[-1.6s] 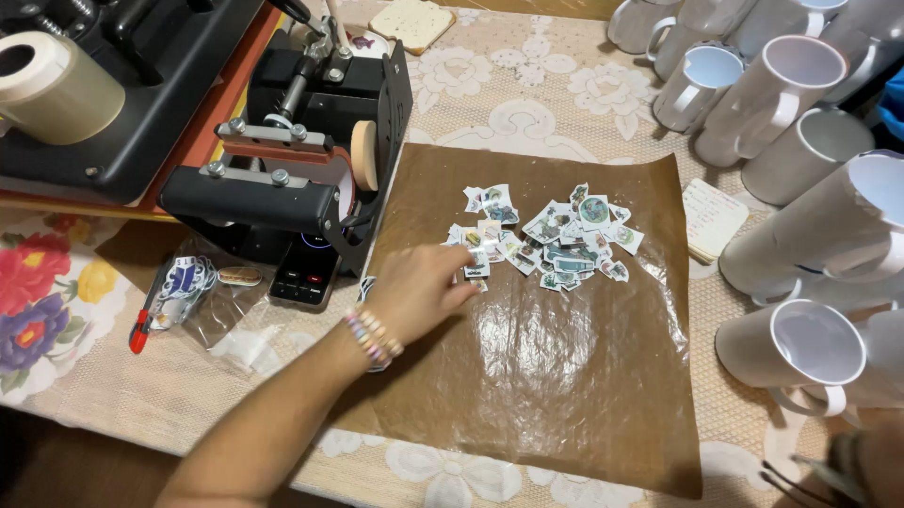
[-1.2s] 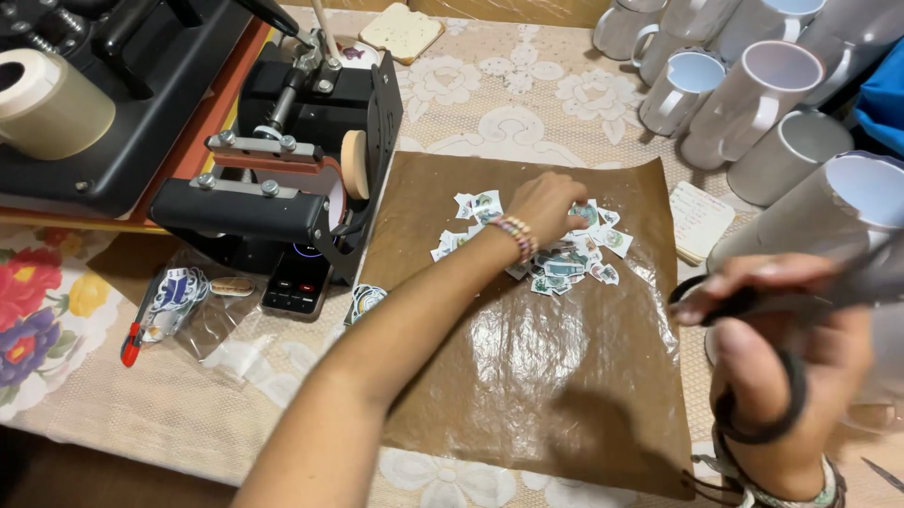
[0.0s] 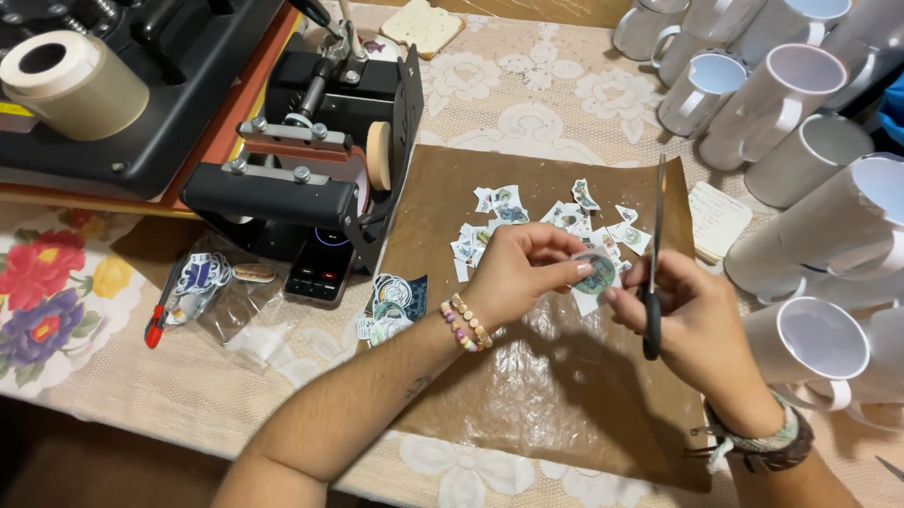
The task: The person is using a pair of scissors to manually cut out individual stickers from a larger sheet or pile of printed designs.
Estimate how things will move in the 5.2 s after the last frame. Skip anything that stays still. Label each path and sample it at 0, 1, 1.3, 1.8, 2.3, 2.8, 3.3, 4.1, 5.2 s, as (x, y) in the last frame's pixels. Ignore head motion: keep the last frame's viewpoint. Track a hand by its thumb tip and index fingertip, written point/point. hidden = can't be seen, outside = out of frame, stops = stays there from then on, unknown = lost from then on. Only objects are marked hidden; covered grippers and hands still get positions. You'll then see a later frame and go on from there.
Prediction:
black-handled scissors: (654, 275) (658, 285) (628, 333) (643, 318) (671, 304) (696, 293) (734, 278) (686, 287) (679, 284)
round green cartoon sticker: (593, 274) (598, 284) (565, 323) (561, 303) (602, 288) (621, 275) (671, 236) stops
left hand: (591, 271)/(591, 257) (542, 210)/(567, 200) (561, 315)/(566, 308) (561, 308)/(566, 290) (612, 305)/(616, 289) (641, 288)/(628, 279) (683, 240)/(666, 267) (684, 242)/(657, 286) (680, 242)/(654, 285)
right hand: (607, 294)/(629, 290) (599, 300)/(627, 295) (591, 331)/(600, 316) (594, 332)/(610, 323) (614, 317)/(636, 316) (627, 305)/(654, 307) (655, 280)/(690, 294) (625, 314)/(637, 306) (619, 307)/(635, 299)

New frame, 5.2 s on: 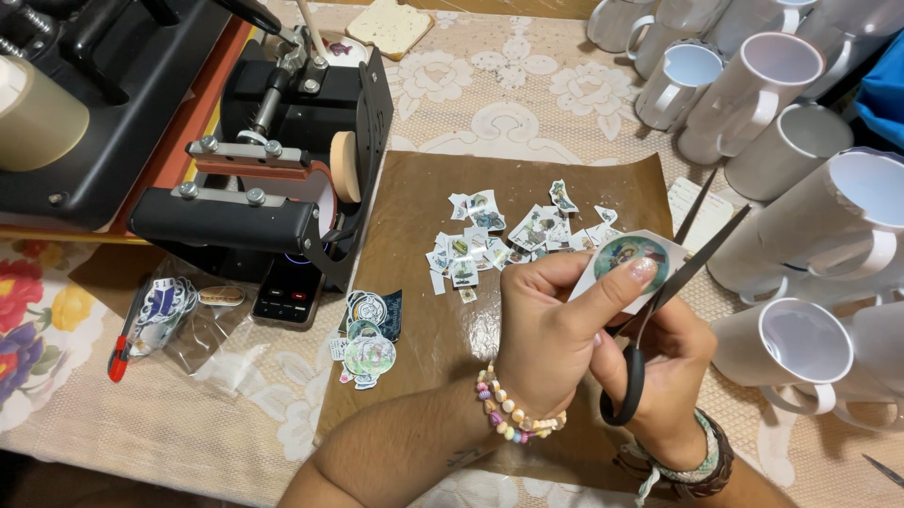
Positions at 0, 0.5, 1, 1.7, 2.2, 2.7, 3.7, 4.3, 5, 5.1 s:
round green cartoon sticker: (630, 267) (626, 263) (619, 259) (613, 257) (616, 268) (608, 269) (617, 262) (617, 263) stops
left hand: (648, 267)/(621, 315) (644, 262)/(628, 298) (641, 257)/(604, 312) (637, 263)/(609, 306) (638, 274)/(619, 306) (627, 279)/(618, 292) (640, 300)/(628, 305) (639, 253)/(619, 299) (645, 260)/(617, 310) (644, 261)/(616, 310)
right hand: (591, 328)/(610, 317) (588, 328)/(610, 332) (585, 328)/(612, 338) (583, 331)/(608, 340) (591, 332)/(613, 331) (585, 339)/(614, 345) (592, 338)/(624, 347) (588, 332)/(616, 335) stops

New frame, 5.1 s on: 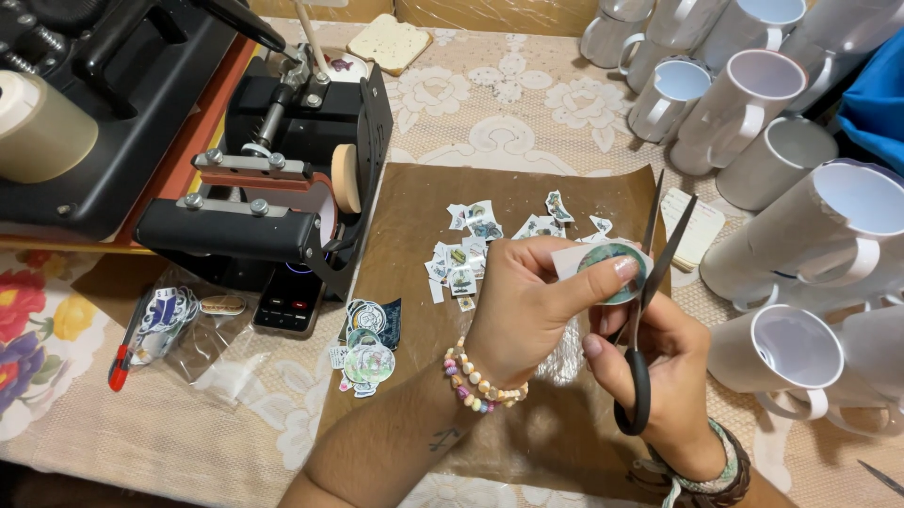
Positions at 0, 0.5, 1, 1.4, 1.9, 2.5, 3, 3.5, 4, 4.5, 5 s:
round green cartoon sticker: (610, 274) (605, 272) (597, 272) (597, 278) (595, 278) (588, 280) (584, 278) (605, 259) (614, 266) (608, 264) (602, 265)
left hand: (634, 266)/(609, 313) (633, 266)/(605, 314) (622, 272)/(593, 303) (623, 279)/(602, 315) (624, 281)/(607, 310) (609, 287)/(613, 266) (607, 285)/(599, 276) (621, 254)/(632, 247) (633, 262)/(642, 265) (632, 263)/(623, 285) (618, 265)/(607, 279)
right hand: (587, 335)/(611, 338) (585, 340)/(609, 342) (582, 346)/(603, 346) (584, 351)/(606, 347) (586, 351)/(605, 349) (590, 357)/(602, 355) (591, 357)/(604, 356) (584, 334)/(603, 332) (594, 334)/(616, 336) (594, 338)/(614, 338) (595, 347)/(615, 347)

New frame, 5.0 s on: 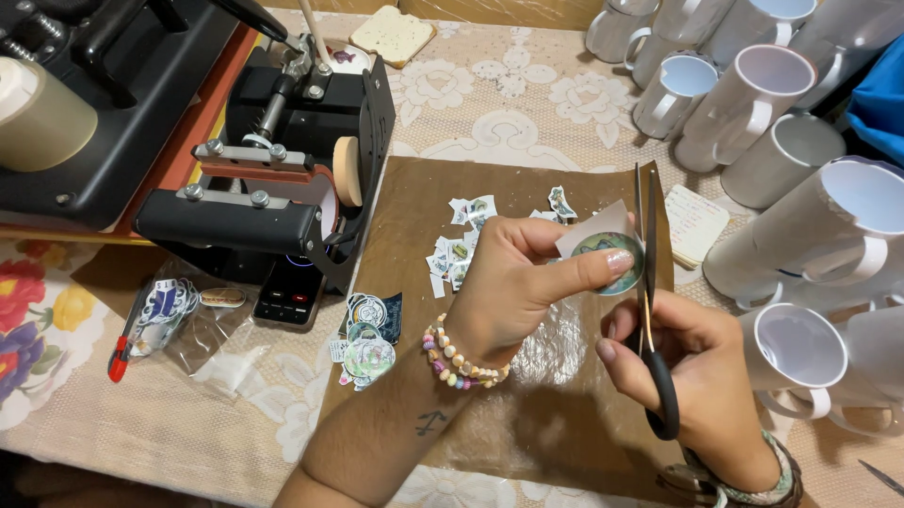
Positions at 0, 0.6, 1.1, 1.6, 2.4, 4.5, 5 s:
black-handled scissors: (647, 301) (646, 312) (640, 300) (643, 299) (640, 298) (691, 274) (715, 280)
round green cartoon sticker: (606, 261) (595, 267) (604, 257) (608, 262) (602, 265) (659, 235) (682, 241)
left hand: (623, 261)/(611, 275) (617, 271)/(611, 272) (625, 251)/(608, 285) (631, 258)/(617, 289) (621, 261)/(582, 288) unknown
right hand: (597, 344)/(618, 344) (602, 359)/(623, 362) (586, 344)/(608, 340) (588, 340)/(611, 338) (589, 341)/(608, 340) (625, 314)/(641, 309) (646, 317)/(666, 315)

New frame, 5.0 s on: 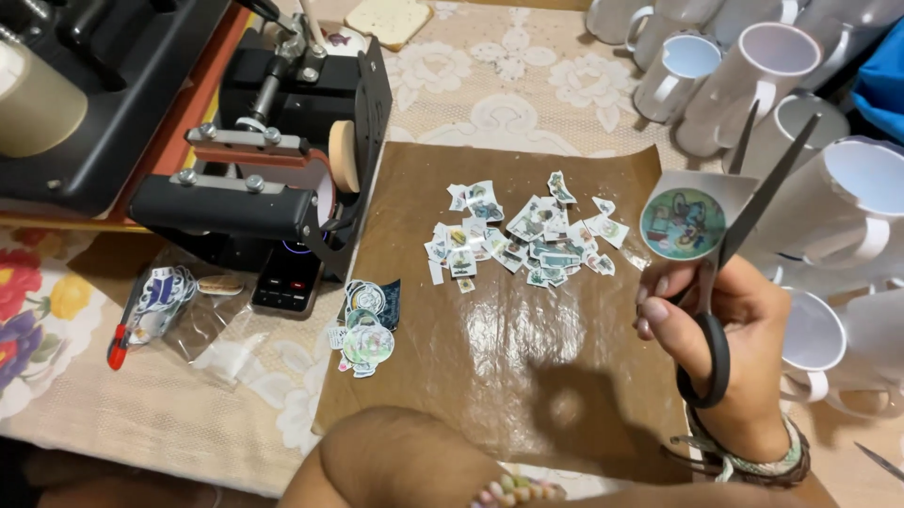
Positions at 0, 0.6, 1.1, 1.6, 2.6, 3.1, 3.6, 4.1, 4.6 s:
black-handled scissors: (718, 262) (726, 261) (691, 281) (678, 279) (667, 273) (664, 281) (661, 287) (674, 287) (665, 281)
round green cartoon sticker: (684, 223) (693, 226) (663, 241) (642, 246) (627, 245) (620, 246) (613, 250) (624, 245) (628, 245)
right hand: (646, 301)/(666, 299) (654, 306)/(674, 303) (623, 311)/(645, 315) (615, 312)/(635, 307) (610, 317)/(633, 318) (612, 324)/(635, 324) (620, 335)/(643, 339) (626, 334)/(647, 339) (608, 323)/(631, 320)

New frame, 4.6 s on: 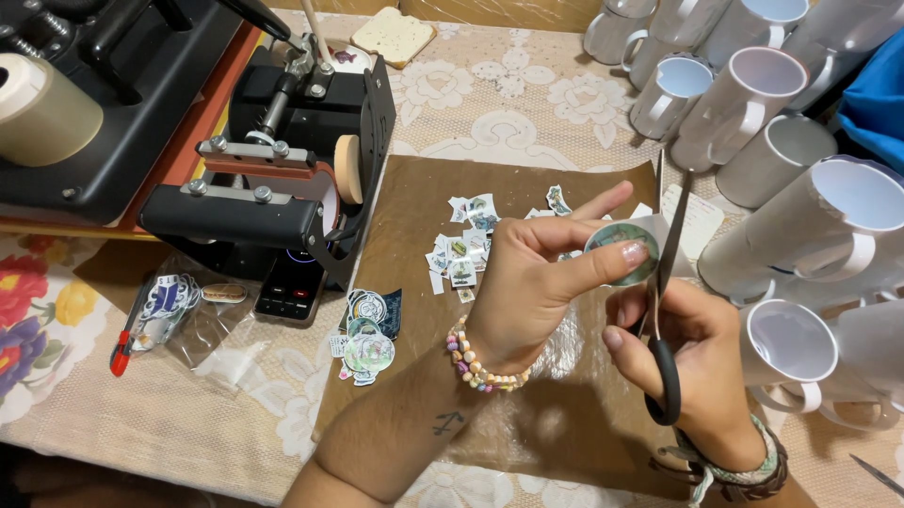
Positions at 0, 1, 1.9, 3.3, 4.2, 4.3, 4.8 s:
left hand: (637, 254)/(639, 245) (638, 263)/(634, 263) (634, 272)/(631, 261) (642, 247)/(636, 260) (640, 249)/(641, 252) (639, 250)/(640, 246) (636, 254)/(638, 243)
right hand: (604, 331)/(627, 328) (609, 333)/(633, 337) (618, 347)/(644, 351) (600, 323)/(620, 325) (606, 323)/(624, 324) stops

